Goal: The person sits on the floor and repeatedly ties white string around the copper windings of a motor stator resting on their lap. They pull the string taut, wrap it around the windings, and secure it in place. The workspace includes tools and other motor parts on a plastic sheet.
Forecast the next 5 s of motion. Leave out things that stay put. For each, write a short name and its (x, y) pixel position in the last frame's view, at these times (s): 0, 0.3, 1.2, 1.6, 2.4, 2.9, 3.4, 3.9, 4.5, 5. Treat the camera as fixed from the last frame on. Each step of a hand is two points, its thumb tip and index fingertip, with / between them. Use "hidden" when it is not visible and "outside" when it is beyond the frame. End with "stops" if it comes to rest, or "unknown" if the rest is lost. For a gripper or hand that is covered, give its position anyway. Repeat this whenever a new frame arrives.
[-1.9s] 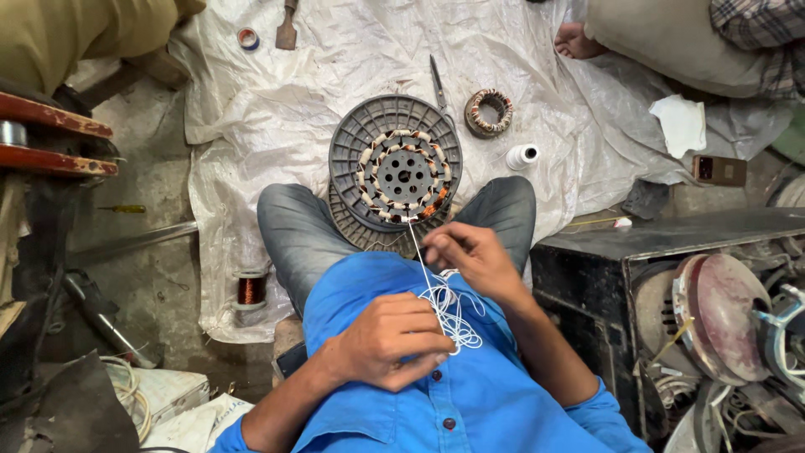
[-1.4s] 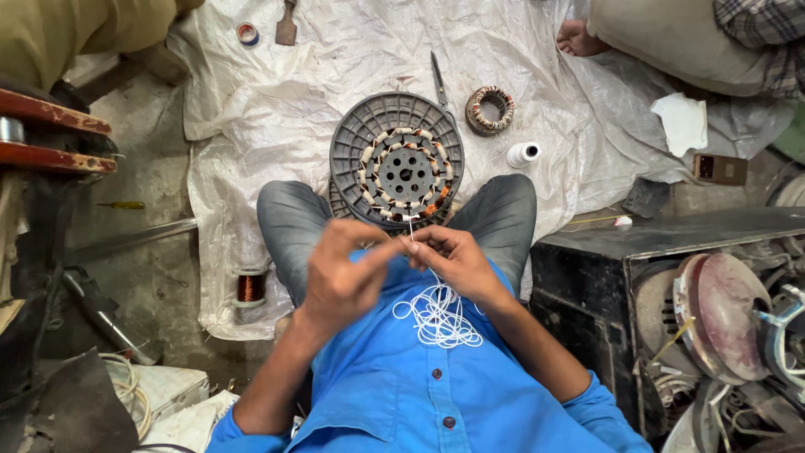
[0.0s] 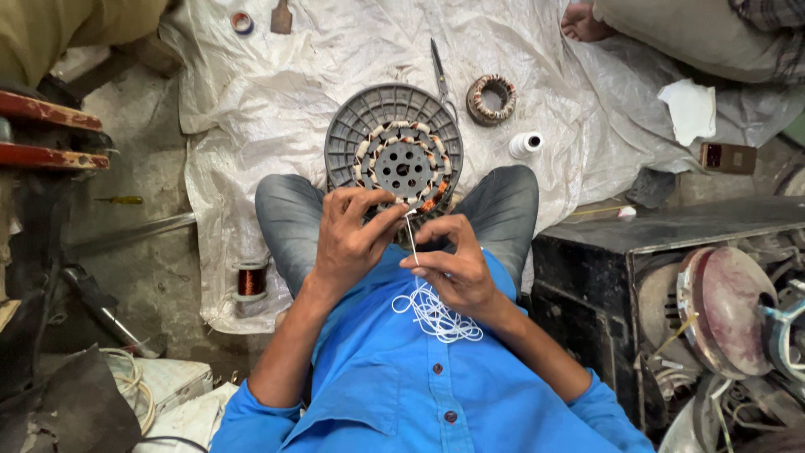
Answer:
white string: (435, 313) (435, 319) (440, 306) (444, 306) (442, 311) (447, 304) (436, 308) (445, 278) (390, 233) (353, 234)
left hand: (401, 226)/(403, 206) (395, 223)/(403, 210) (403, 226)/(407, 207) (439, 289)/(442, 267) (437, 287)/(433, 250) (306, 257)/(302, 252) (394, 289)/(398, 282) (322, 252)/(311, 234) (205, 211)/(169, 201) (228, 227)/(240, 225)
right hand: (411, 269)/(406, 261) (398, 283)/(400, 279) (534, 280)/(511, 282) (513, 267)/(507, 264) (480, 252)/(480, 244) (580, 180)/(587, 178) (425, 280)/(425, 270) (473, 268)/(474, 257) (475, 249)/(478, 239) (467, 245)/(471, 237)

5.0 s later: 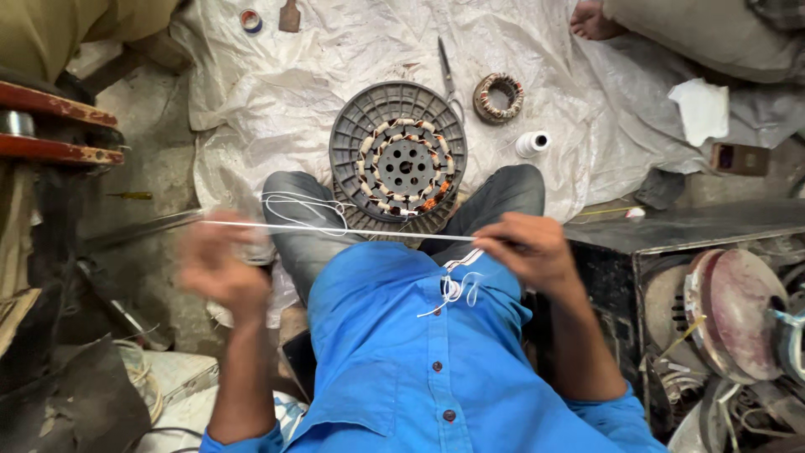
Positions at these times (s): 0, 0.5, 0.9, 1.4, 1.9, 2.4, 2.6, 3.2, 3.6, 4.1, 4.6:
white string: (358, 232) (318, 213) (344, 234) (327, 205) (319, 208) (313, 214) (308, 212) stops
left hand: (235, 222)/(247, 221) (402, 276)/(401, 267) (215, 233)/(225, 234) (331, 241)/(327, 234) (394, 269)/(390, 264) (417, 319)/(418, 306) (398, 266)/(395, 260) (388, 246)/(395, 251) (403, 244)/(388, 230) (407, 232)/(398, 229) (403, 231)/(395, 221)
right hand: (472, 245)/(476, 237) (434, 277)/(436, 266) (500, 232)/(502, 223) (472, 255)/(470, 243) (463, 251)/(463, 237) (509, 256)/(505, 247) (442, 264)/(451, 251) (430, 257)/(434, 245) (442, 223)/(446, 216) (437, 209)/(446, 204) (438, 207)/(442, 203)

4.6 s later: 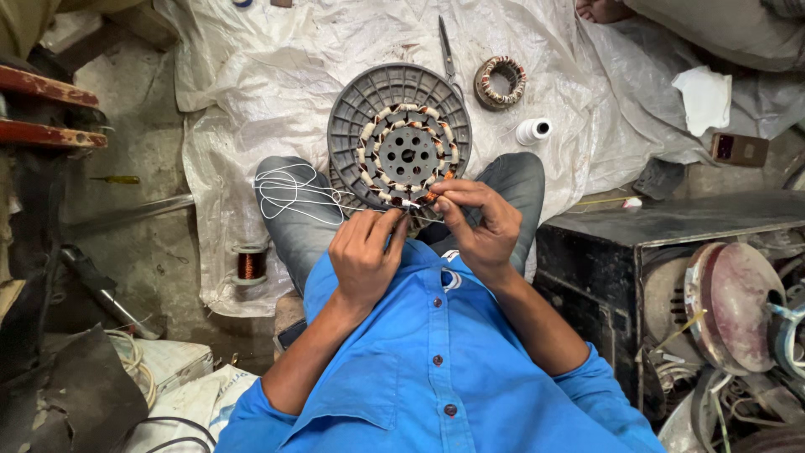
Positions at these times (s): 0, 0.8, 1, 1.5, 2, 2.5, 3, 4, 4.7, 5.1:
white string: (307, 199) (301, 197) (303, 197) (300, 197) (299, 197) (321, 219) (320, 214) (350, 232) (405, 246) (402, 245)
left hand: (405, 221)/(396, 212) (407, 221)/(393, 212) (401, 217)/(396, 210) (399, 220)/(406, 205) (422, 244)/(418, 234) (433, 286)/(442, 272) (414, 281)/(427, 262) (437, 293)/(442, 287) (439, 295)/(442, 291) (446, 323)/(451, 311)
right hand: (441, 197)/(447, 194) (445, 204)/(451, 201) (442, 192)/(446, 188) (425, 169)/(428, 164) (421, 236)/(424, 217) (437, 280)/(433, 271) (430, 266)/(425, 255) (449, 230)/(437, 236) (456, 276)/(454, 278) (432, 238)/(421, 232)

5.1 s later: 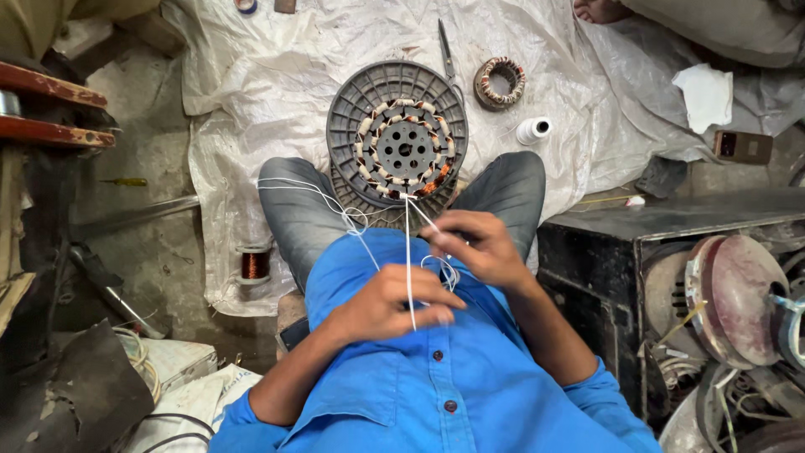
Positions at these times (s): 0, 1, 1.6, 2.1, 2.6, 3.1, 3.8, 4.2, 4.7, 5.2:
white string: (406, 245) (425, 264) (431, 271) (430, 270) (437, 283) (432, 272) (440, 281) (433, 283) (449, 283) (437, 277)
left hand: (449, 321)/(455, 310) (437, 292)/(450, 279) (432, 275)/(443, 252) (458, 346)/(459, 338) (441, 290)/(446, 282) (452, 343)/(455, 334) (443, 316)/(445, 318) (424, 241)/(431, 226) (448, 281)/(446, 271) (461, 372)/(453, 359)
right hand: (436, 239)/(425, 233) (506, 348)/(502, 348) (487, 342)/(478, 336) (425, 242)/(419, 227) (502, 384)/(483, 381) (431, 244)/(426, 242) (416, 228)/(409, 227) (459, 340)/(450, 332) (531, 394)/(502, 373) (421, 227)/(414, 225)

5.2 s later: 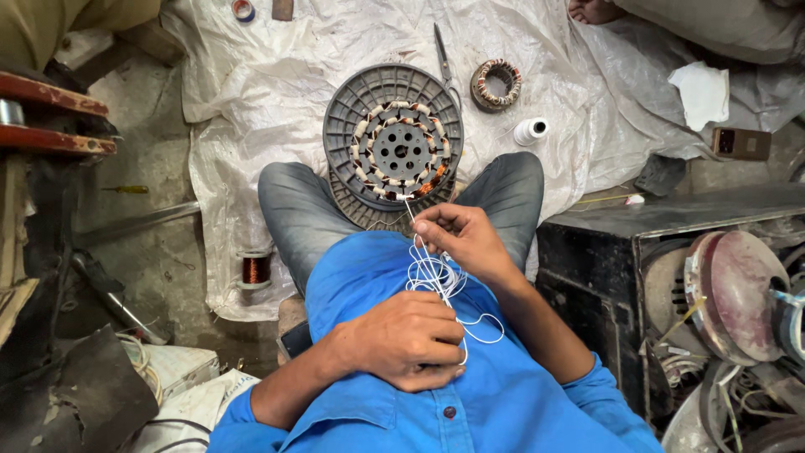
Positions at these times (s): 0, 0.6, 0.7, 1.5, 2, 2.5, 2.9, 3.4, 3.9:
white string: (435, 277) (445, 279) (450, 291) (444, 291) (440, 296) (439, 294) (440, 296) (443, 291) (448, 276)
left hand: (460, 373)/(451, 359) (450, 360)/(486, 355) (432, 290)/(450, 281) (403, 207)/(403, 193) (401, 206)/(401, 194) (402, 213)/(406, 195) (398, 207)/(409, 196) (390, 202)/(400, 191) (413, 210)/(414, 192)
right hand: (420, 227)/(412, 225) (425, 228)/(418, 224) (426, 229)/(419, 224) (423, 222)/(423, 211) (410, 246)/(407, 239) (430, 259)/(424, 255) (434, 259)/(424, 269) (447, 257)/(442, 263) (590, 235)/(574, 233)

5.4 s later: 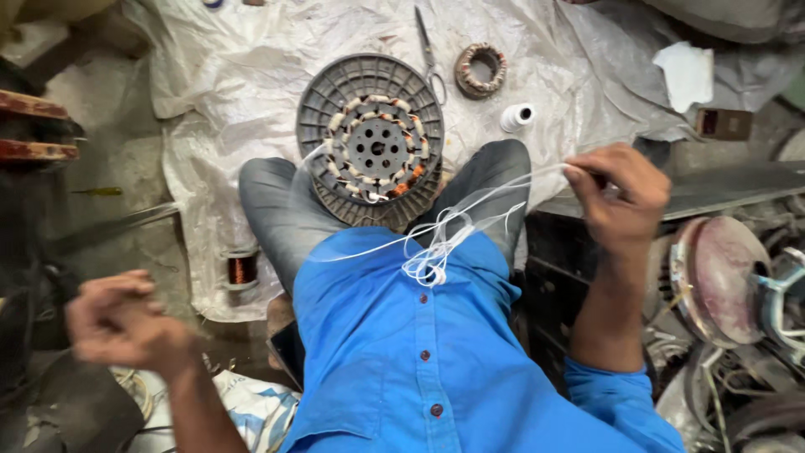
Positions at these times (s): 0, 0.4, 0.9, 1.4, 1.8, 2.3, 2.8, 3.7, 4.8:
white string: (436, 248) (445, 261) (439, 262) (427, 247) (426, 262) (425, 254) (411, 229) (388, 244) (339, 227)
left hand: (127, 277)/(152, 279) (450, 309)/(445, 264) (173, 359)/(179, 343) (186, 313)/(173, 332) (374, 282)/(367, 236) (264, 252)/(288, 246) (69, 293)/(112, 275) (385, 310)/(381, 298) (222, 216)/(244, 207)
right hand: (552, 165)/(557, 157) (448, 305)/(454, 286) (525, 222)/(534, 213) (561, 163)/(568, 166) (434, 256)/(433, 248) (460, 228)/(453, 218) (551, 184)/(550, 176) (423, 322)/(403, 251) (473, 243)/(469, 235)

